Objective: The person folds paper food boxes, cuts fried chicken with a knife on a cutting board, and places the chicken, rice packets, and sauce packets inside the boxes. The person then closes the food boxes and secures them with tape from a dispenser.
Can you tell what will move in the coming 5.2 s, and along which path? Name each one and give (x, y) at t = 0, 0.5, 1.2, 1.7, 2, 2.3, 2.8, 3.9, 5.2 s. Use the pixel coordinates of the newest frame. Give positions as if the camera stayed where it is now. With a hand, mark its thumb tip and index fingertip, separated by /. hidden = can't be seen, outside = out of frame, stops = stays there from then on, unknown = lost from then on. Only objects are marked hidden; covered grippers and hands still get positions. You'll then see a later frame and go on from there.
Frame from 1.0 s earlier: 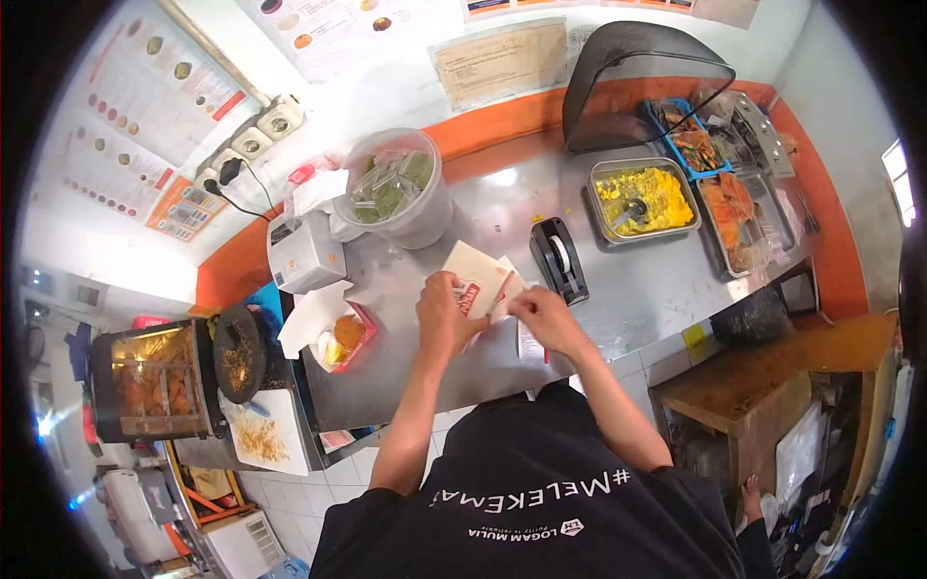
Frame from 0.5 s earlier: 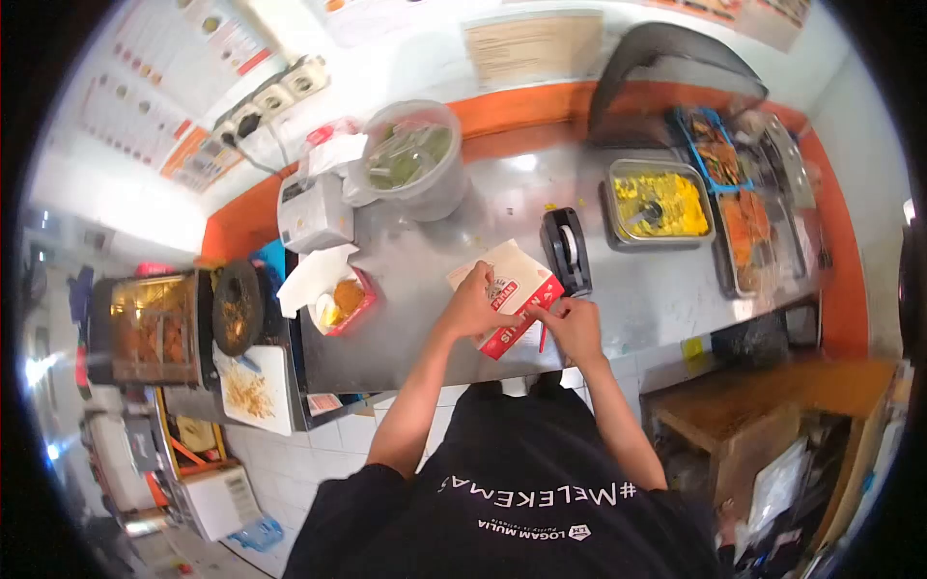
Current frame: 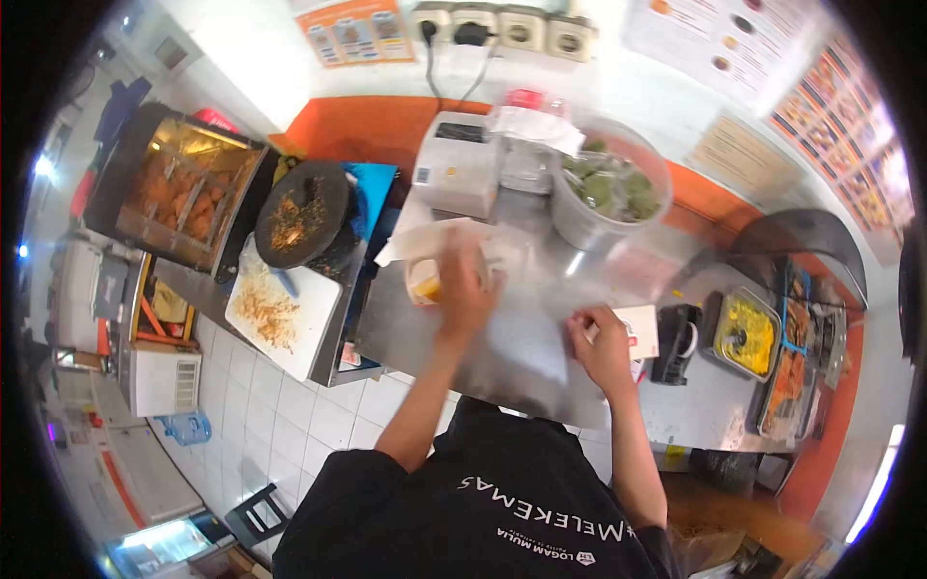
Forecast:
cream and red paper food box: (442, 271) (425, 265) (449, 290) (455, 285) (477, 287) (501, 308) (619, 340) (668, 337) (672, 338)
white printed paper receipt: (637, 371) (637, 371) (637, 371) (637, 371) (637, 371) (637, 371) (637, 371) (621, 373) (645, 342)
left hand: (506, 279)/(486, 241) (433, 297)/(418, 272) (425, 326)/(425, 282) (429, 316)/(434, 286) (456, 312)/(470, 282) (480, 337)/(481, 297) (588, 373)/(588, 324) (637, 364)/(648, 329) (641, 347)/(641, 325)
right hand: (572, 326)/(578, 318) (452, 310)/(457, 263) (469, 335)/(488, 296) (482, 323)/(479, 292) (503, 343)/(497, 325) (684, 371)/(685, 373) (675, 394)/(675, 395) (620, 381)/(624, 386) (677, 402)/(673, 405)

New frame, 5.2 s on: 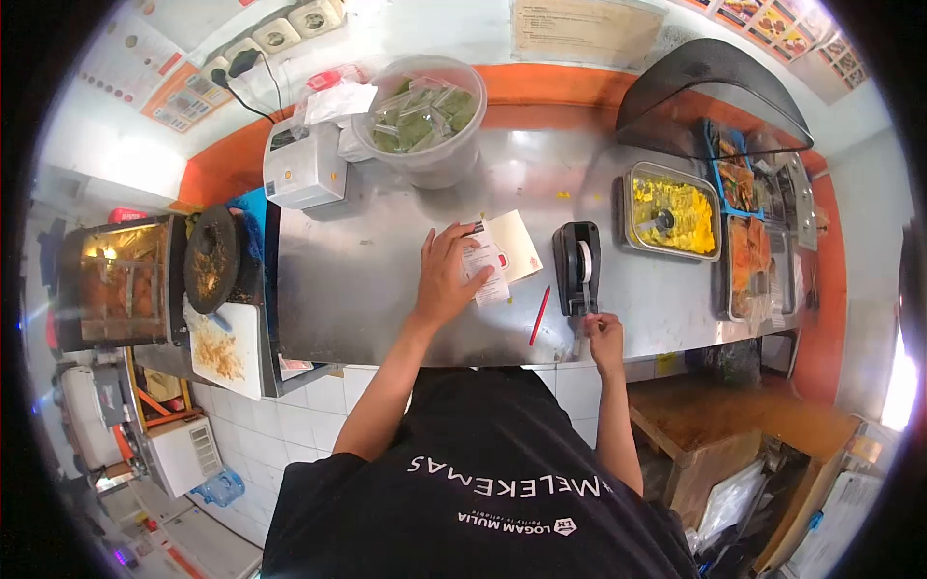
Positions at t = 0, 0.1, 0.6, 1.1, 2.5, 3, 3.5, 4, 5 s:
cream and red paper food box: (500, 250) (498, 251) (494, 250) (485, 247) (483, 246) (471, 249) (484, 266) (700, 446) hidden
white printed paper receipt: (485, 263) (484, 263) (478, 261) (475, 258) (474, 256) (474, 260) (484, 269) (699, 450) hidden
left hand: (488, 270)/(475, 247) (487, 270)/(475, 246) (485, 276)/(472, 245) (483, 275)/(468, 243) (473, 289)/(466, 239) (470, 291)/(462, 238) (430, 276)/(454, 264) (705, 412)/(694, 410) (559, 444)/(551, 437)
right hand: (592, 314)/(589, 318) (589, 320)/(588, 324) (531, 300)/(531, 291) (574, 271)/(590, 255) (586, 331)/(590, 334) (481, 256)/(512, 243) (527, 252)/(520, 253) (712, 479)/(699, 455) (638, 413)/(634, 415)

